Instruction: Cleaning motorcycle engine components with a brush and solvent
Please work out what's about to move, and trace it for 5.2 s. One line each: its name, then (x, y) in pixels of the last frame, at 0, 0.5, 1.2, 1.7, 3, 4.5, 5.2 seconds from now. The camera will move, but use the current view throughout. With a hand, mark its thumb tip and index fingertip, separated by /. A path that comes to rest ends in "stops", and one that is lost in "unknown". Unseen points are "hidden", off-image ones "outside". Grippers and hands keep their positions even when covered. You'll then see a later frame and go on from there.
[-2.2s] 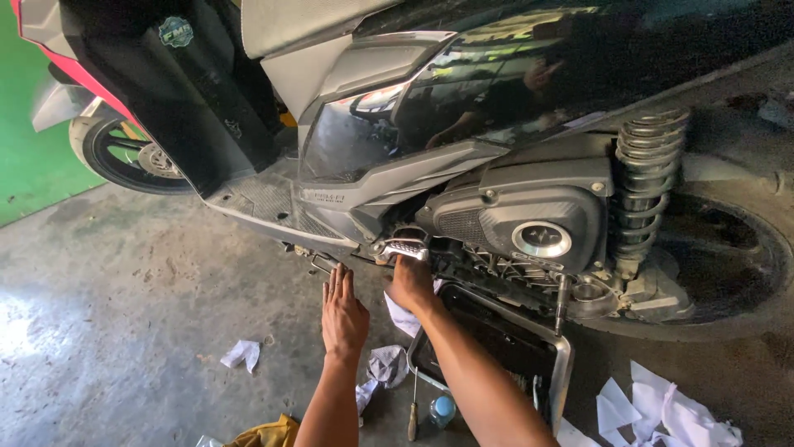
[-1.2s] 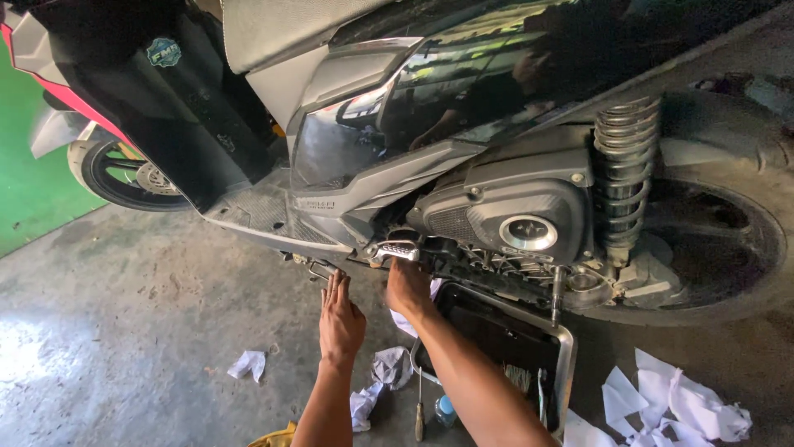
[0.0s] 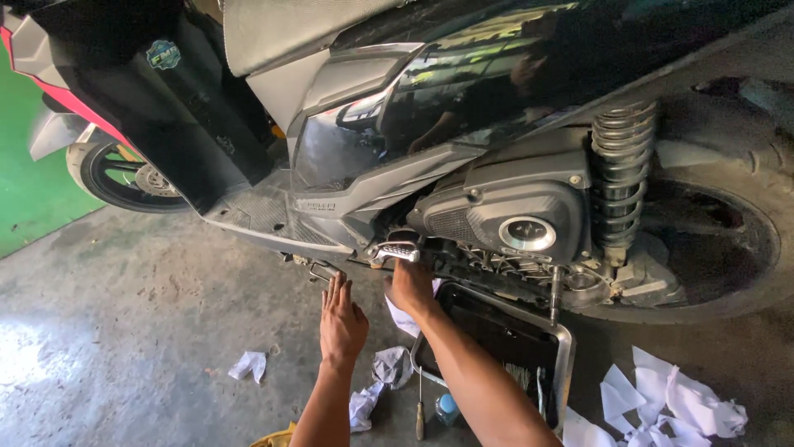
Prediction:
left hand: (354, 310)/(351, 282) (355, 311)/(350, 285) (359, 311)/(350, 282) (356, 309)/(348, 285) (364, 304)/(353, 280) (384, 299)/(383, 275) (401, 303)/(399, 276)
right hand: (385, 277)/(395, 266) (403, 282)/(413, 263) (383, 280)/(404, 248) (382, 276)/(398, 244) (410, 285)/(431, 255) (405, 284)/(427, 256) (425, 284)/(451, 261)

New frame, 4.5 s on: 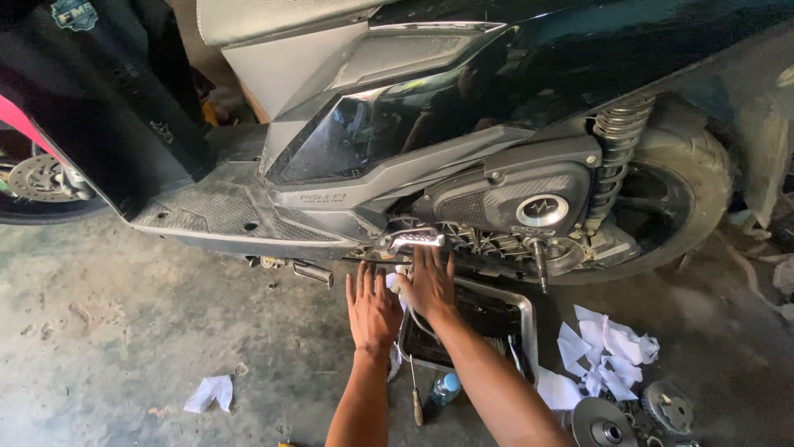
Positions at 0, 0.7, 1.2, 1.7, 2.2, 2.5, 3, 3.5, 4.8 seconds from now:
clear plastic bottle with blue cap: (444, 390) (444, 390) (444, 390) (444, 390) (444, 390) (444, 390) (444, 390) (444, 390) (475, 361)
left hand: (388, 296)/(384, 270) (402, 297)/(397, 270) (425, 299)/(422, 277) (449, 315)/(449, 293) (452, 315)/(454, 293) (452, 310)/(452, 288) (463, 312)/(463, 292) (475, 317)/(469, 297) (491, 345)/(450, 333)
right hand: (399, 278)/(416, 248) (421, 275)/(443, 250) (464, 269)/(471, 254) (499, 275)/(504, 263) (500, 276)/(506, 266) (507, 281)/(510, 268) (518, 296)/(523, 276) (525, 307)/(521, 293) (465, 388)/(473, 353)

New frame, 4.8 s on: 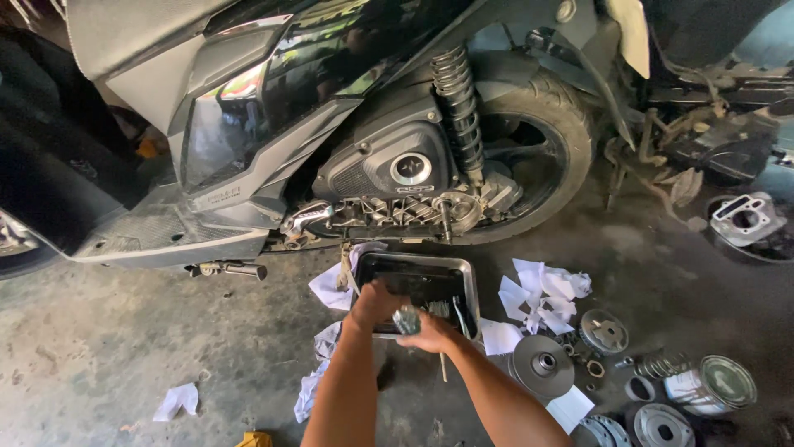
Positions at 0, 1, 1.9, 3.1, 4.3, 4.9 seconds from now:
clear plastic bottle with blue cap: (407, 320) (447, 253) (452, 246) (441, 250) (434, 249) (432, 247)
left hand: (417, 303)/(386, 301) (376, 283)/(375, 285) (380, 289)/(380, 289) (381, 292)/(379, 296) stops
right hand: (390, 342)/(404, 313) (426, 230)/(440, 249) (439, 228)/(443, 247) (437, 223)/(439, 243) (424, 227)/(422, 243) (428, 226)/(428, 242)

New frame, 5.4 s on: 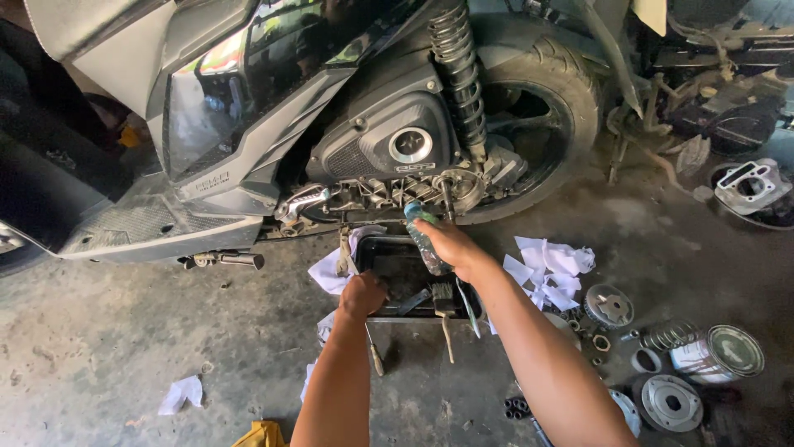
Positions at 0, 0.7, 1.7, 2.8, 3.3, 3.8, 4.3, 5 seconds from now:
clear plastic bottle with blue cap: (427, 240) (421, 243) (405, 245) (394, 243) (381, 245) (379, 244) (372, 247) (379, 251)
left hand: (383, 288)/(377, 289) (376, 288)/(376, 286) (376, 289)/(372, 288) (346, 290)/(341, 291) (343, 290)/(339, 290) (337, 286)/(333, 287) (334, 294)/(330, 294) (339, 292)/(334, 294)
right hand: (417, 219)/(419, 230) (408, 220)/(407, 234) (391, 225)/(392, 242) (370, 235)/(379, 234) (370, 224)/(369, 242) (367, 226)/(368, 235) (360, 233)/(363, 237) (362, 241)/(367, 238)

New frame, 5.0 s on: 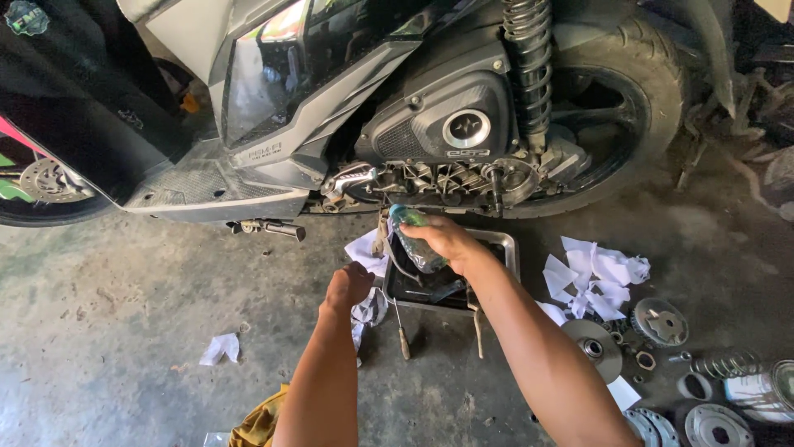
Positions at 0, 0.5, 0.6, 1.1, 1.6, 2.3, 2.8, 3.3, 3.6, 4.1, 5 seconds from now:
clear plastic bottle with blue cap: (417, 240) (425, 248) (427, 247) (429, 249) (426, 251) (429, 254) (435, 252) (439, 249) (438, 252) (441, 247) (451, 246)
left hand: (370, 275)/(365, 275) (378, 277)/(374, 278) (379, 276)/(375, 276) (383, 275)/(380, 276) (384, 276)/(381, 277) (383, 276)/(381, 276) (384, 276)/(381, 276) (385, 277)/(381, 278) (386, 275)/(381, 275) (385, 277)/(384, 277) (390, 277)/(393, 277)
right hand: (400, 227)/(406, 224) (403, 243)/(418, 230) (404, 243)/(419, 229) (407, 247)/(426, 229) (405, 247)/(421, 230) (412, 248)/(430, 231) (417, 241)/(438, 230) (421, 240)/(434, 237) (419, 245)/(434, 239) (422, 237)/(440, 234) (424, 235)/(448, 230)

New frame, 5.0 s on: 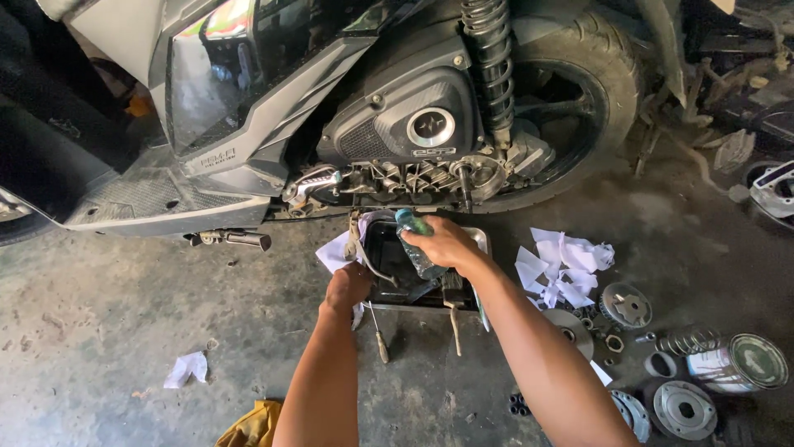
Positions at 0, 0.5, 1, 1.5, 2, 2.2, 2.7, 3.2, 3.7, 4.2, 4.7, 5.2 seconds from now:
clear plastic bottle with blue cap: (421, 243) (422, 242) (419, 239) (417, 230) (413, 226) (411, 225) (411, 239) (413, 248) (408, 247) (411, 237) (401, 244) (399, 243)
rectangular metal tray: (426, 267) (426, 267) (426, 267) (413, 261) (410, 254) (410, 254) (423, 258) stops
left hand: (364, 276)/(366, 276) (359, 289)/(355, 292) (339, 276)/(347, 288) (338, 267)/(346, 285) (356, 274)/(354, 285) (350, 269)/(350, 282) (356, 267)/(349, 267) (365, 262)/(360, 258) (371, 264)/(367, 260) (377, 263)/(373, 261) (380, 257)/(375, 256) (368, 285)/(361, 286)
right hand: (393, 234)/(417, 227) (400, 233)/(423, 224) (403, 232)/(416, 224) (400, 220)/(417, 218) (392, 215)/(408, 211) (389, 211)/(407, 210) (396, 227)/(415, 225) (394, 232)/(414, 230) (387, 227)/(395, 233) (402, 219)/(404, 227) (389, 229)/(392, 236) (391, 237)/(394, 239)

